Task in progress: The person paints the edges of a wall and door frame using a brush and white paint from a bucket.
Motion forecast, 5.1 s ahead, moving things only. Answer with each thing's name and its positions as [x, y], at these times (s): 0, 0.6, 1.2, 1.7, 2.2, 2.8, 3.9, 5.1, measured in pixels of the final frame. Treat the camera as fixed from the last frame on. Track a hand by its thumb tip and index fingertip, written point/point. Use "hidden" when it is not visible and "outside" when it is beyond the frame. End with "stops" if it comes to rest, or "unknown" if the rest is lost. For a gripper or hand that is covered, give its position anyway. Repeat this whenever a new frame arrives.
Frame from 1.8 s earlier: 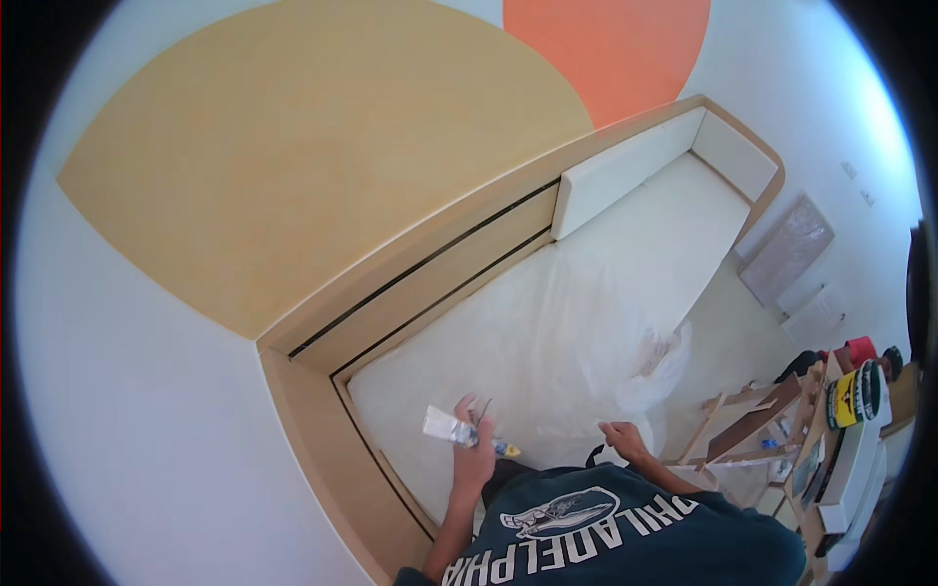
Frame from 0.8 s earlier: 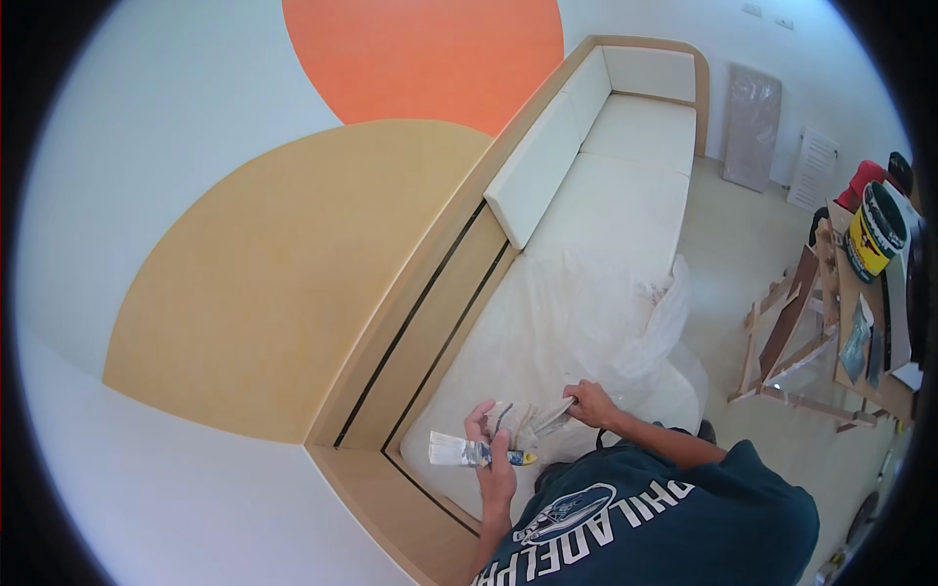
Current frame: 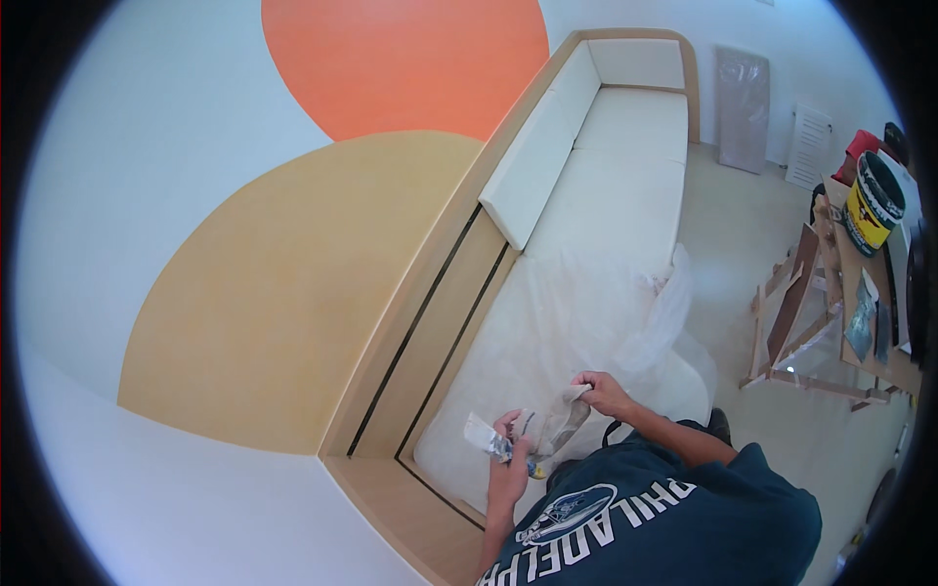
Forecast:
paint-stained brush with blue and yellow handle: [500, 445] [503, 447] [521, 446] [530, 433] [528, 434] [527, 443] [567, 372] [566, 377]
beige cloth rag: [555, 420] [538, 412] [555, 419] [598, 378] [592, 402] [585, 418] [581, 428] [579, 434]
left hand: [525, 439]/[518, 414] [527, 430]/[513, 405] [540, 431]/[529, 402] [543, 425]/[533, 405] [541, 424]/[520, 405] [541, 432]/[524, 412] [354, 422]/[338, 435] [345, 427]/[340, 431]
right hand: [570, 394]/[570, 393] [546, 412]/[540, 404] [551, 409]/[551, 414] [587, 351]/[581, 353] [574, 364]/[570, 388] [564, 391]/[559, 404] [564, 404]/[567, 403] [559, 404]/[562, 404]

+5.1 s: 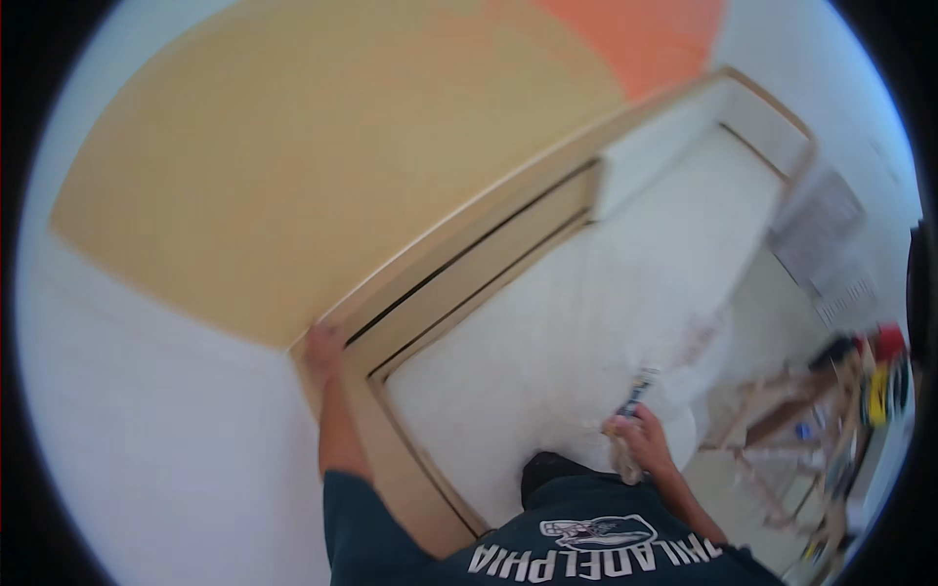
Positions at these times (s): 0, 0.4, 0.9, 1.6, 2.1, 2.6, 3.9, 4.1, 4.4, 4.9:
paint-stained brush with blue and yellow handle: [636, 396] [643, 386] [642, 392] [629, 387] [631, 388] [629, 387] [627, 385] [630, 385] [640, 381] [645, 375]
left hand: [337, 331]/[328, 334] [340, 326]/[322, 336] [341, 331]/[325, 339] [356, 332]/[337, 313] [420, 300]/[396, 271] [417, 303]/[392, 274] [405, 318]/[381, 284] [405, 317]/[387, 285] [411, 311]/[395, 284] [431, 308]/[403, 279]
right hand: [620, 420]/[617, 419] [627, 417]/[624, 419] [627, 419]/[624, 421] [611, 421]/[609, 421] [611, 421]/[612, 419] [610, 419]/[610, 417] [614, 416]/[613, 406] [615, 413]/[616, 405] [622, 410]/[623, 404] [628, 406]/[628, 399]

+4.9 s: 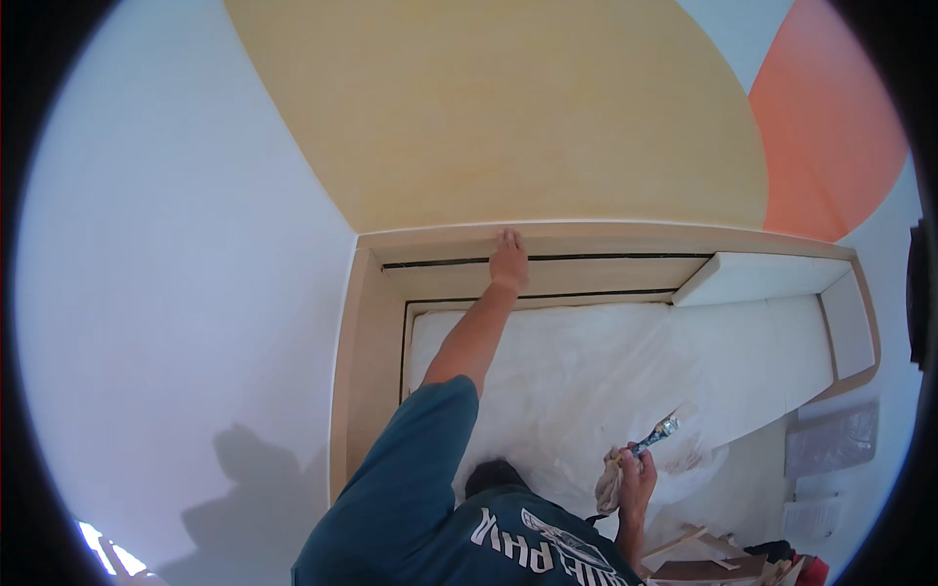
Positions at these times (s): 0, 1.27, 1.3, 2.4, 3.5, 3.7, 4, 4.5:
paint-stained brush with blue and yellow handle: [655, 435] [648, 435] [648, 436] [635, 421] stops
beige cloth rag: [608, 482] [606, 484] [604, 485] [591, 482] stops
left hand: [519, 271]/[512, 232] [520, 268]/[512, 228] [517, 268]/[509, 229] [485, 257]/[486, 214] stops
right hand: [628, 452]/[628, 448] [625, 453]/[624, 446] [623, 453]/[623, 446] [614, 442]/[615, 432] stops

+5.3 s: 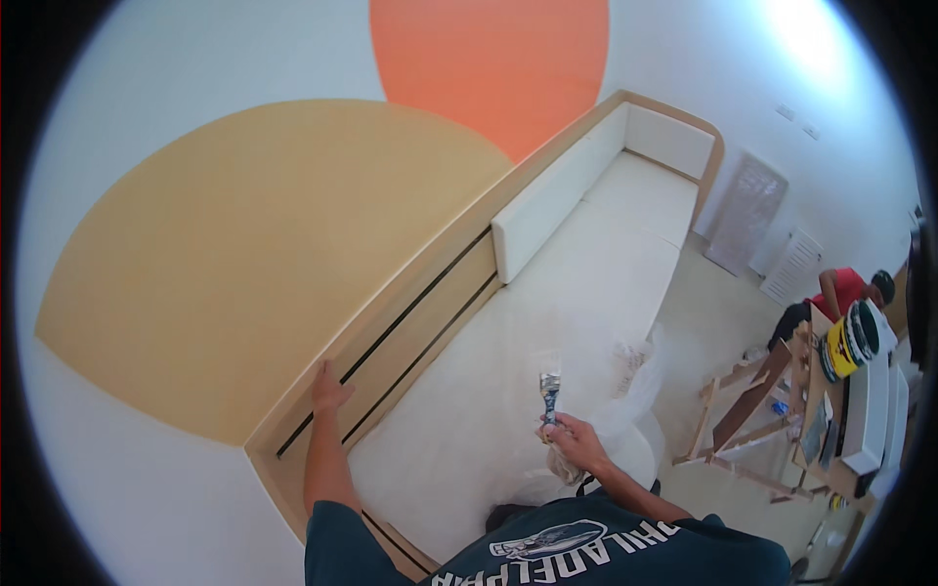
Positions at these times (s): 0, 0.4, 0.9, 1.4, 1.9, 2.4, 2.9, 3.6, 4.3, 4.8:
paint-stained brush with blue and yellow handle: [550, 398] [550, 401] [596, 404] [665, 465] [733, 410] [727, 481] [736, 568] outside outside outside
beige cloth rag: [563, 463] [560, 467] [580, 474] [652, 505] [712, 478] outside outside outside hidden outside
left hand: [351, 389]/[326, 360] [343, 379]/[325, 358] [290, 365]/[275, 344] [469, 529]/[454, 511] [720, 474]/[699, 464] outside/[652, 585] outside outside unknown
right hand: [547, 428]/[542, 422] [547, 429]/[543, 422] [581, 428]/[585, 421] [645, 471]/[644, 466] [719, 438]/[714, 436] [727, 502]/[727, 500] outside outside outside outside

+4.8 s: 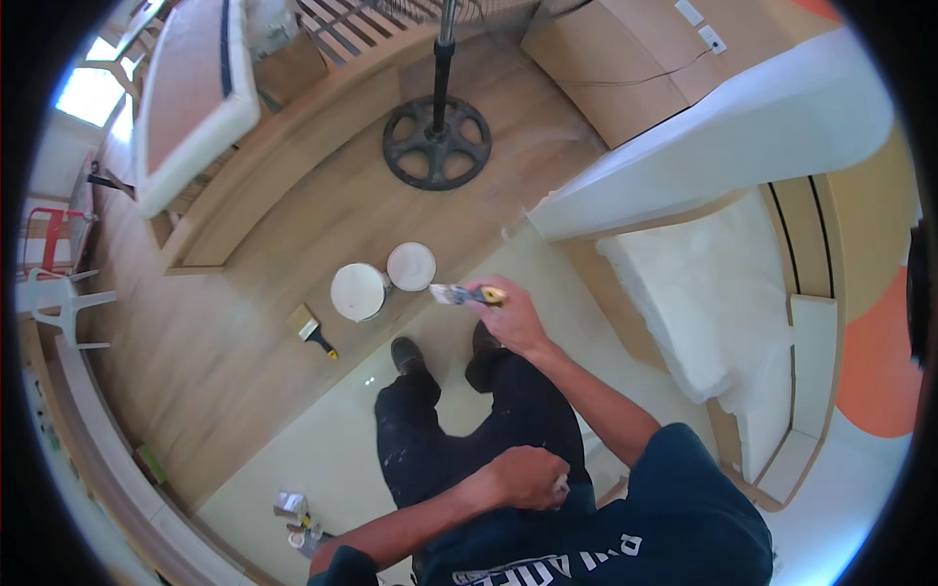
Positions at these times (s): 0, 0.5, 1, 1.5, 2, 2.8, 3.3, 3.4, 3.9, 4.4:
paint-stained brush with blue and yellow handle: [467, 294] [353, 291] [370, 267] [390, 249] [402, 242] [557, 232] [592, 216] [586, 218] [583, 218] [552, 232]
beige cloth rag: [561, 482] [475, 364] [498, 362] [490, 363] [459, 366] [454, 296] [450, 284] stops
left hand: [559, 493]/[546, 484] [498, 384]/[498, 378] [503, 390]/[515, 370] [495, 393]/[510, 372] [490, 383]/[491, 376] [459, 291]/[457, 287] [457, 278]/[453, 276] stops
right hand: [471, 302]/[472, 290] [361, 294]/[354, 293] [377, 263]/[372, 258] [391, 234]/[401, 231] [425, 245]/[417, 241] [553, 231]/[548, 229] [583, 225]/[580, 215] [579, 225]/[576, 217] [574, 227]/[574, 218] [547, 236]/[545, 233]

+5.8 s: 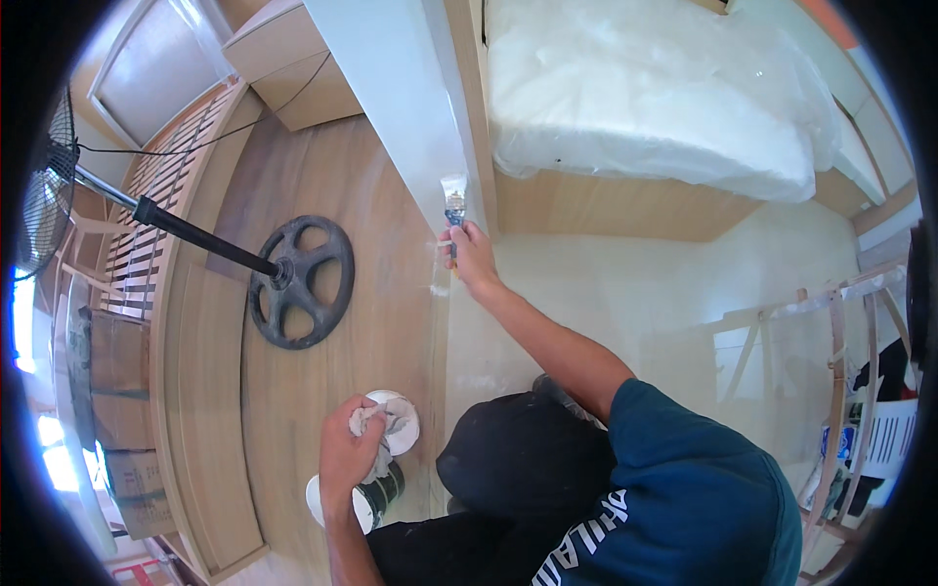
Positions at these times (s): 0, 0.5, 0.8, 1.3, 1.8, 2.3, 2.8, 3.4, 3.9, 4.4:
paint-stained brush with blue and yellow handle: [454, 217] [466, 276] [469, 266] [468, 264] [466, 254] [469, 258] [469, 256] [464, 272] [469, 260] [462, 243]
right hand: [452, 226]/[443, 226] [464, 271]/[456, 279] [467, 261]/[459, 274] [464, 261]/[453, 278] [462, 254]/[455, 269] [465, 255]/[458, 273] [465, 253]/[460, 272] [461, 268]/[454, 285] [466, 253]/[457, 272] [457, 248]/[451, 263]

